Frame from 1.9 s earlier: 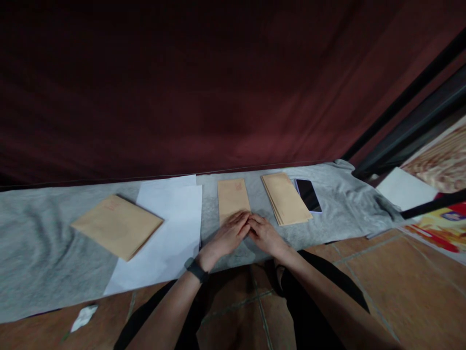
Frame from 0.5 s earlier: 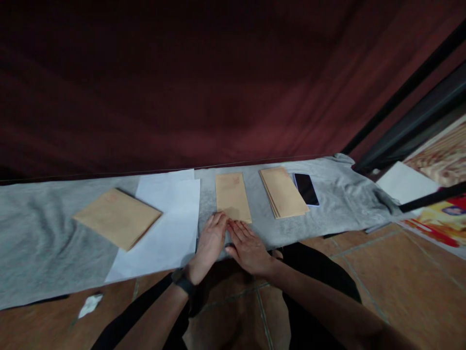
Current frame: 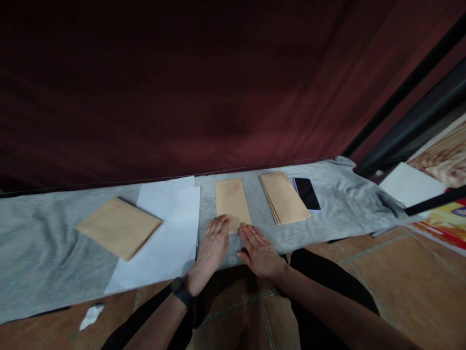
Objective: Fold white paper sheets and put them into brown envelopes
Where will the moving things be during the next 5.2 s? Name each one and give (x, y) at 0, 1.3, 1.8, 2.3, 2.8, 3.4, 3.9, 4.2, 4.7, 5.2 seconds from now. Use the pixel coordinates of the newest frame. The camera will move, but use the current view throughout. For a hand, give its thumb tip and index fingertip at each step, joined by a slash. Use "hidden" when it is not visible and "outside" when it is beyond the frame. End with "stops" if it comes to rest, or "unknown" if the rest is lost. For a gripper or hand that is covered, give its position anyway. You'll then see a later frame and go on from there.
brown envelope: (233, 203) (233, 203) (233, 204) (233, 202) (230, 197) (232, 190) (232, 206) (231, 207) (231, 204) (232, 209)
left hand: (226, 233)/(232, 221) (244, 213)/(246, 201) (238, 244)/(238, 225) (238, 234)/(237, 223) (235, 227)/(236, 217) (235, 220)/(236, 223) (226, 230)/(220, 215) (223, 234)/(221, 219) (237, 223)/(236, 210) (241, 194)/(242, 185)
right hand: (239, 254)/(239, 231) (238, 252)/(238, 231) (249, 243)/(245, 229) (250, 226)/(248, 222) (245, 216)/(245, 215) (244, 215)/(244, 215) (248, 223)/(249, 213) (240, 234)/(235, 217) (234, 248)/(232, 228) (235, 250)/(232, 225)

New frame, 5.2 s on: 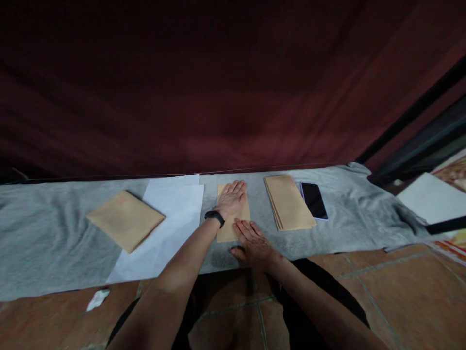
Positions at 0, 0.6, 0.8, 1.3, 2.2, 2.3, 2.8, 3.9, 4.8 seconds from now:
left hand: (244, 196)/(246, 186) (244, 225)/(249, 213) (246, 239)/(251, 223) (253, 258)/(250, 229) (244, 260)/(242, 233) (244, 260)/(241, 233) (240, 261)/(239, 233) (241, 262)/(243, 237) (241, 265)/(242, 237)
right hand: (233, 252)/(233, 227) (247, 233)/(241, 238) (250, 232)/(245, 238) (246, 229)/(241, 221) (246, 256)/(247, 231) (245, 257)/(247, 231) (239, 264)/(242, 235) (240, 258)/(246, 235) (240, 259)/(246, 235)

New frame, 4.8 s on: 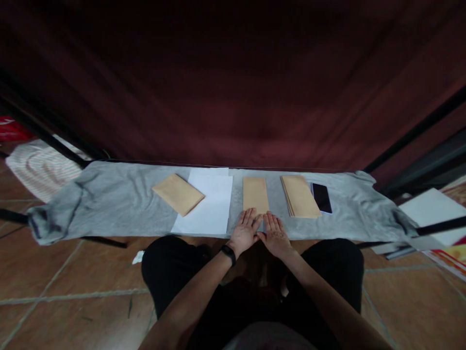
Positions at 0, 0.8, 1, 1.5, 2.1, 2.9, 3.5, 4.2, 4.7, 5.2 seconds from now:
right hand: (259, 232)/(265, 215) (258, 232)/(265, 216) (259, 233)/(265, 216) (261, 234)/(266, 218) (256, 229)/(258, 214) (256, 217)/(254, 207) (255, 191)/(257, 182) (246, 191)/(244, 183) (246, 194)/(246, 186) (253, 221)/(251, 210)

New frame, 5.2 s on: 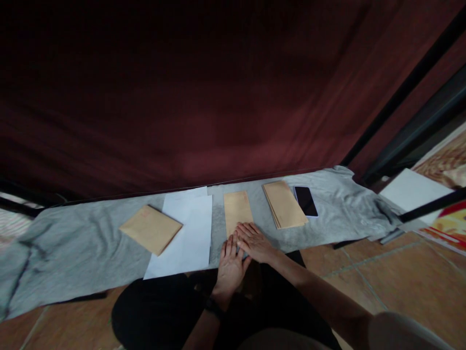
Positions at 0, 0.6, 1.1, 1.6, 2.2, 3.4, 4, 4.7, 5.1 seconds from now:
left hand: (248, 255)/(244, 239) (243, 251)/(242, 236) (249, 228)/(249, 216) (251, 215)/(247, 203) (248, 204)/(245, 195) (246, 255)/(244, 236) (247, 256)/(244, 237) (249, 258)/(245, 237) (251, 259)/(245, 238)
right hand: (239, 243)/(236, 230) (250, 256)/(247, 237) (248, 257)/(248, 239) (250, 257)/(246, 238) (251, 258)/(246, 238) (253, 255)/(250, 237) (250, 251)/(245, 237) (250, 249)/(246, 235) (247, 241)/(244, 227)

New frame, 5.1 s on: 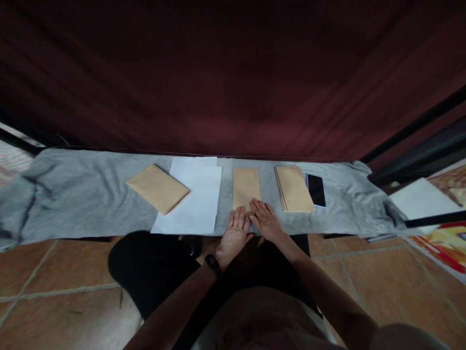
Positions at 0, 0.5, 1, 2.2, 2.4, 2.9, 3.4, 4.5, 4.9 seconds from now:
brown envelope: (247, 189) (246, 189) (247, 190) (248, 189) (248, 188) (249, 187) (249, 188) (252, 186) (282, 182)
left hand: (253, 233)/(249, 214) (252, 232)/(254, 213) (251, 231)/(254, 213) (253, 232)/(252, 216) (254, 232)/(251, 218) (250, 230)/(249, 212) (240, 216)/(240, 209) (240, 209)/(236, 203) (257, 210)/(250, 206)
right hand: (252, 217)/(250, 203) (252, 198)/(252, 185) (249, 184)/(252, 174) (234, 197)/(231, 187) (242, 203)/(240, 192) (255, 229)/(253, 212) (260, 218)/(256, 211) unknown

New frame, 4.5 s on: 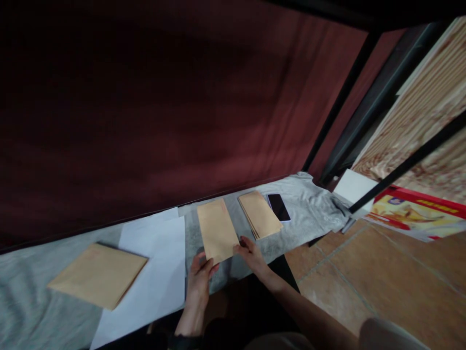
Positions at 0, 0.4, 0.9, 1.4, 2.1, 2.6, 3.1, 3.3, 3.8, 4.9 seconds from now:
brown envelope: (217, 229) (241, 217) (261, 213) (260, 213) (256, 215) stops
white paper sheet: (148, 272) (148, 272) (148, 272) (148, 272) (151, 271) (180, 260) (211, 243) (217, 238) stops
left hand: (212, 259)/(207, 253) (228, 254)/(223, 250) (224, 261)/(223, 260) (221, 269)/(221, 267) (175, 313)/(171, 294) (198, 291)/(207, 267) (226, 280)/(234, 261) (213, 282)/(221, 262) (210, 283)/(217, 263) (215, 284)/(219, 264)

